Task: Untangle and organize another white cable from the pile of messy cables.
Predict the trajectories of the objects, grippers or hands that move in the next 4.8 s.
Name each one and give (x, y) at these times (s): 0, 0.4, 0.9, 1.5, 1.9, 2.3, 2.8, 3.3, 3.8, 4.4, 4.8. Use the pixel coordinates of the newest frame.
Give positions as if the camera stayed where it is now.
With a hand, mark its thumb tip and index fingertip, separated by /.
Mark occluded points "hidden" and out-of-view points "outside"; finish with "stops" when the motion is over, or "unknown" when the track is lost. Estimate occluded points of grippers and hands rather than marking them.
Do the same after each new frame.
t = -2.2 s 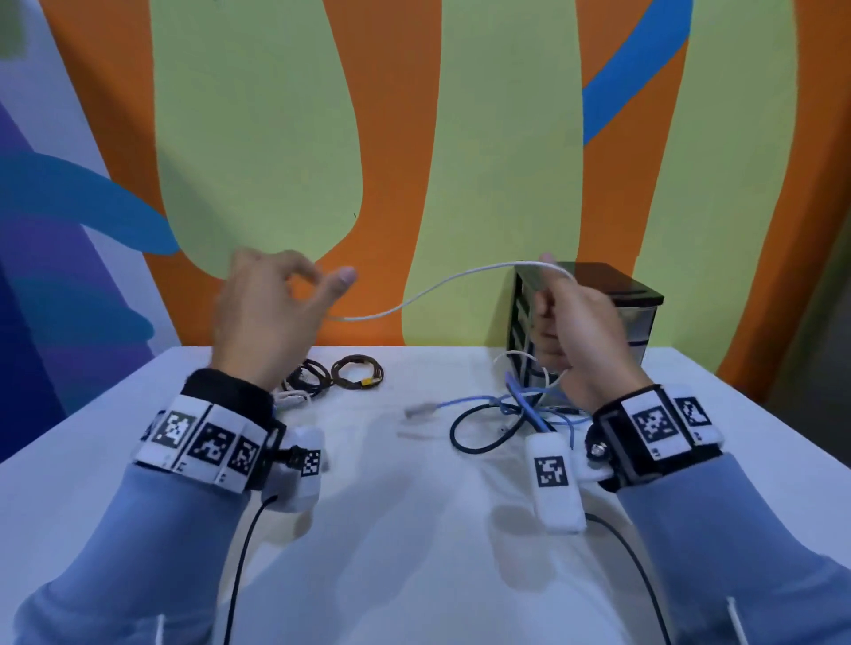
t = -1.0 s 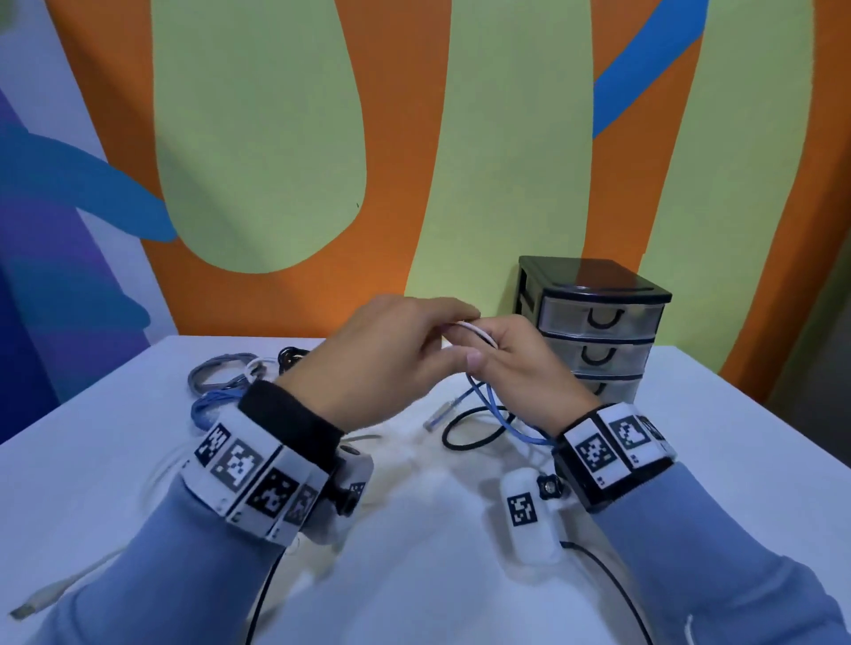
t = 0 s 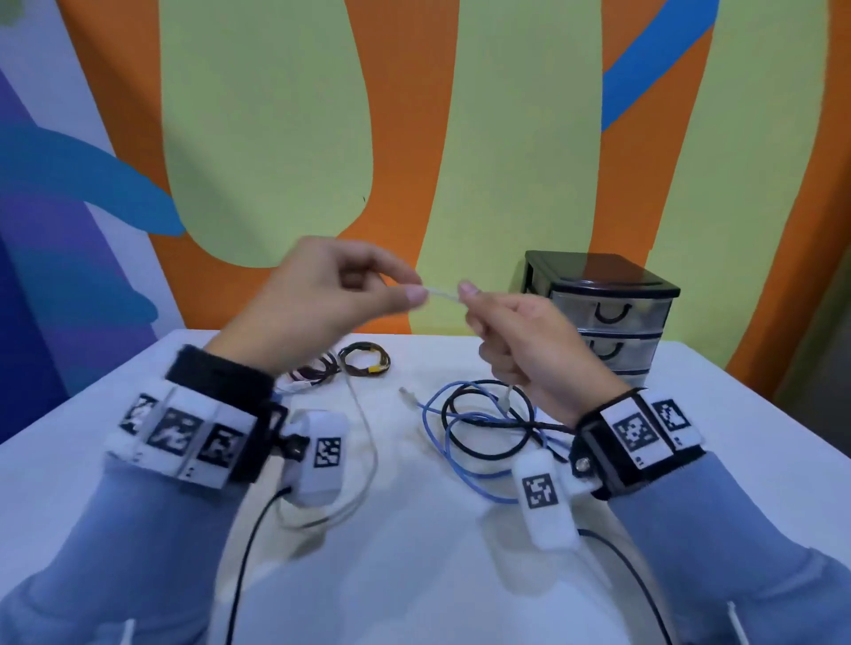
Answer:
white USB cable: (436, 291) (445, 276) (464, 345) (501, 336) (440, 307) (505, 335) (441, 331) (443, 343) (468, 322) (477, 333) (495, 310)
left hand: (419, 291)/(412, 286) (418, 264)/(416, 270) (488, 356)/(463, 374) (487, 362)/(473, 381) (399, 254)/(394, 273) (476, 357)/(444, 387) (423, 323)/(420, 317) (437, 293)/(448, 287) (472, 325)/(463, 288) (467, 337)/(487, 333) (441, 295)/(441, 285)
right hand: (464, 287)/(482, 335) (476, 268)/(465, 312) (483, 275)/(458, 272) (506, 270)/(476, 262) (456, 326)/(423, 340) (510, 265)/(478, 262) (451, 321)/(465, 360) (466, 285)/(488, 324) (490, 271)/(485, 304) (484, 278)/(482, 327) (525, 265)/(515, 306)

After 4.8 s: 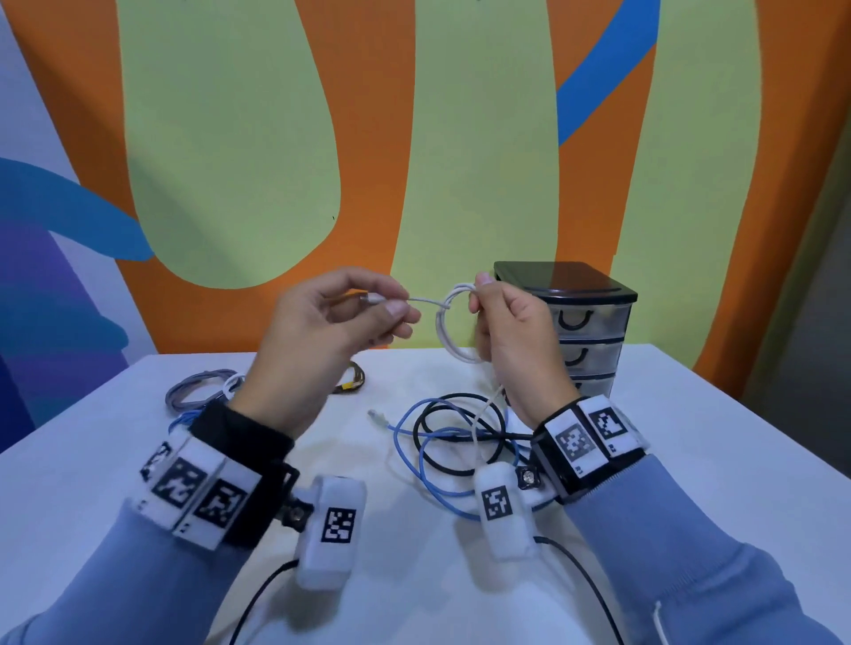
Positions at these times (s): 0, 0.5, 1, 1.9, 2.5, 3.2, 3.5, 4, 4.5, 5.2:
white USB cable: (455, 323) (436, 313) (428, 319) (443, 315) (421, 336) (416, 337) (413, 328) (441, 337) (431, 342) (403, 310)
left hand: (400, 311)/(400, 302) (397, 323)/(406, 315) (427, 342)/(422, 318) (465, 414)/(465, 358) (418, 333)/(431, 316) (409, 327)/(409, 314) (368, 303)/(382, 296) (418, 316)/(417, 301) (424, 347)/(396, 312) (392, 305)/(377, 305)
right hand: (484, 278)/(476, 318) (473, 269)/(465, 298) (467, 285)/(454, 316) (492, 274)/(478, 299) (451, 293)/(448, 323) (452, 286)/(452, 323) (458, 285)/(453, 316) (460, 289)/(442, 307) (457, 284)/(442, 300) (407, 328)/(426, 300)

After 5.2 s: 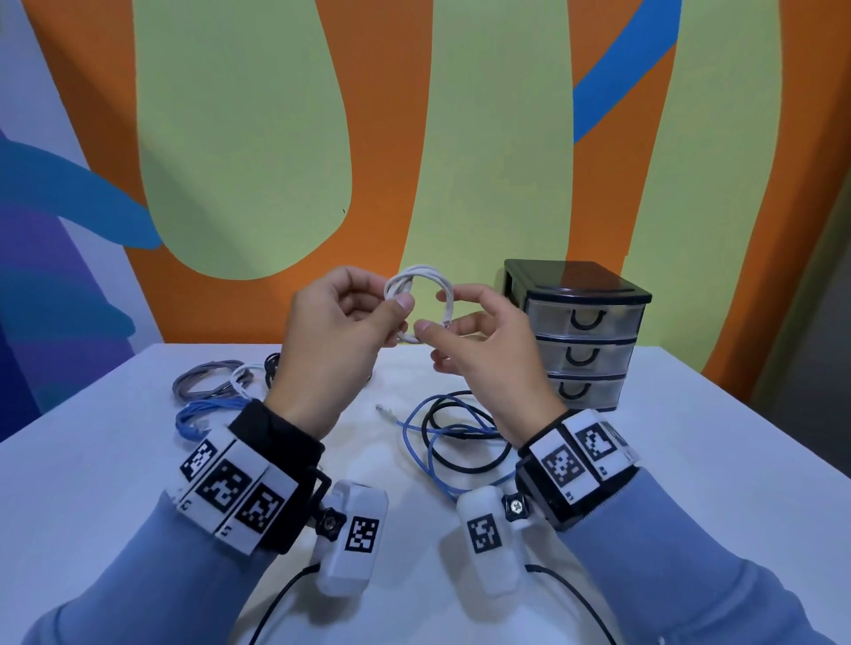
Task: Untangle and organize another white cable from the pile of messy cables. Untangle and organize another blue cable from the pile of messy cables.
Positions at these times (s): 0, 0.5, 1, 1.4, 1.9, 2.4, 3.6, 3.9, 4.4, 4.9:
white USB cable: (420, 303) (412, 296) (416, 313) (404, 310) (403, 325) (319, 420) (330, 422) stops
blue network cable: (439, 443) (439, 443) (439, 443) (439, 443) (439, 443) (439, 443) (314, 250) (353, 249) (374, 250) (445, 258)
black USB cable: (467, 432) (467, 432) (467, 432) (467, 432) (467, 432) (472, 448) (446, 393) (428, 444) (460, 424) (468, 370)
left hand: (407, 299)/(391, 298) (385, 304)/(378, 279) (395, 288)/(386, 295) (375, 285)/(371, 297) (390, 302)/(381, 296) (325, 376)/(325, 388) (146, 186)/(178, 220) (274, 188)/(288, 219) (245, 155)/(266, 186) (389, 273)/(381, 275)
right hand: (420, 323)/(439, 295) (438, 313)/(458, 289) (423, 330)/(445, 337) (421, 327)/(443, 339) (428, 315)/(436, 307) (479, 413)/(477, 420) (498, 333)/(481, 323) (459, 364)/(450, 277) (480, 338)/(461, 351) (523, 277)/(498, 300)

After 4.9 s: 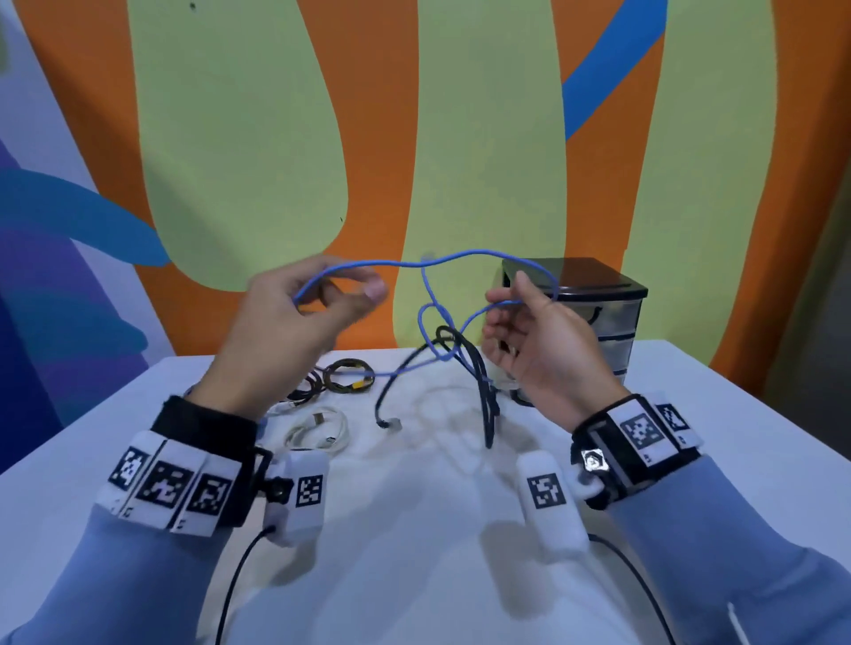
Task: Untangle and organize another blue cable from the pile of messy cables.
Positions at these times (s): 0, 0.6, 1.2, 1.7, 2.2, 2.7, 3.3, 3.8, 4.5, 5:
blue network cable: (425, 266) (410, 334) (433, 355) (415, 343) (432, 369) (452, 353) (479, 353) (340, 286) (353, 314) (286, 258)
black USB cable: (459, 372) (447, 403) (442, 411) (471, 389) (444, 382) (447, 367) (463, 457) (455, 412) (449, 446) (449, 446)
left hand: (377, 281)/(371, 284) (415, 356)/(424, 340) (396, 349)/(412, 337) (297, 245)/(288, 280) (386, 287)/(360, 277) (249, 233)/(383, 237) (454, 378)/(440, 410) (236, 209)/(261, 242) (378, 267)/(390, 296) (91, 179)/(125, 200)
right hand: (513, 277)/(489, 302) (435, 362)/(439, 342) (442, 365)/(438, 353) (487, 331)/(499, 336) (495, 312)/(485, 317) (503, 287)/(500, 268) (501, 279)/(479, 256) (484, 396)/(479, 366) (409, 347)/(406, 325) (481, 336)/(476, 363)

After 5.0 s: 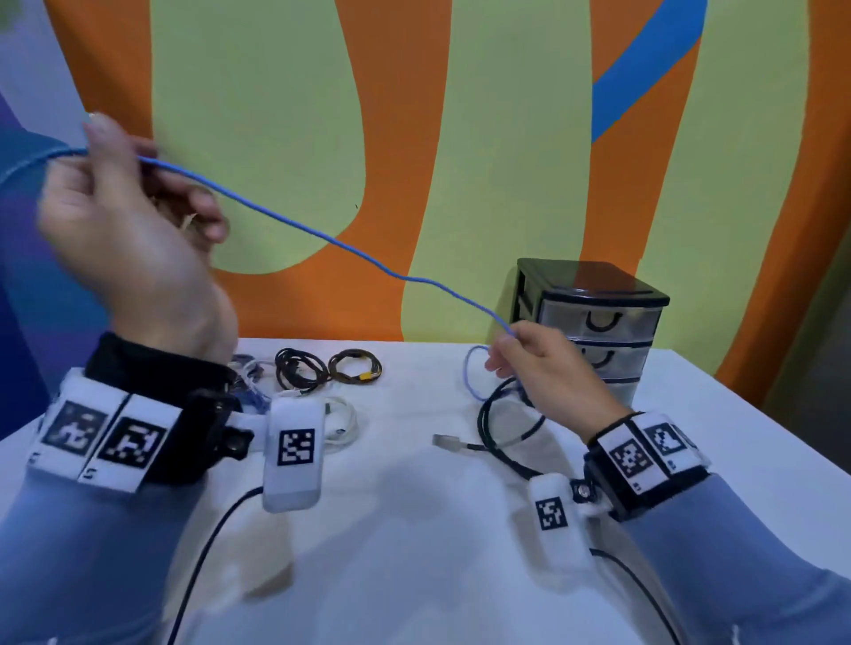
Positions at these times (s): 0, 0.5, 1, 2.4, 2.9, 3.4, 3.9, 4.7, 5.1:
blue network cable: (326, 239) (433, 285) (454, 270) (442, 213) (443, 233) (498, 352) (452, 262) (491, 267) (530, 309)
left hand: (115, 141)/(150, 166) (387, 292)/(329, 343) (412, 235)/(414, 269) (364, 232)/(387, 236) (387, 242)/(405, 245) (508, 375)/(462, 399) (401, 251)/(388, 287) (382, 254)/(385, 281) (517, 364)/(490, 373)
right hand: (501, 335)/(494, 362) (536, 264)/(509, 296) (473, 311)/(473, 354) (548, 251)/(504, 275) (527, 286)/(490, 282) (524, 242)/(510, 219) (498, 261)/(455, 275) (534, 254)/(496, 261) (543, 252)/(516, 250)

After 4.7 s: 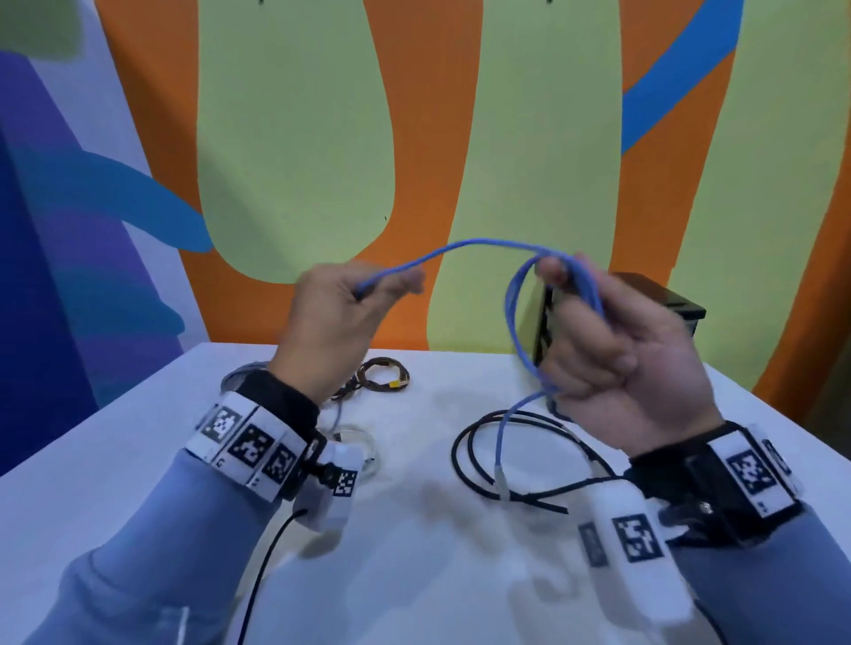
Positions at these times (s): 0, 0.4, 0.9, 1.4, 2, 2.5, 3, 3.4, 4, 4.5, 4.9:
blue network cable: (525, 279) (563, 321) (480, 367) (494, 351) (509, 359) (494, 367) (531, 338) (504, 333) (498, 322) (513, 322) (561, 302)
left hand: (417, 266)/(417, 292) (550, 376)/(522, 384) (448, 297)/(455, 288) (456, 342)/(493, 344) (499, 369)/(519, 338) (498, 330)/(497, 329) (456, 301)/(465, 285) (476, 346)/(495, 347) (478, 303)/(475, 267) (493, 353)/(488, 296) (496, 358)/(496, 359)
right hand: (570, 268)/(533, 274) (576, 264)/(549, 262) (496, 316)/(521, 357) (519, 293)/(514, 327) (525, 302)/(511, 341) (514, 305)/(511, 352) (570, 292)/(571, 326) (553, 281)/(550, 321) (537, 292)/(522, 335) (560, 281)/(553, 318) (606, 276)/(598, 298)

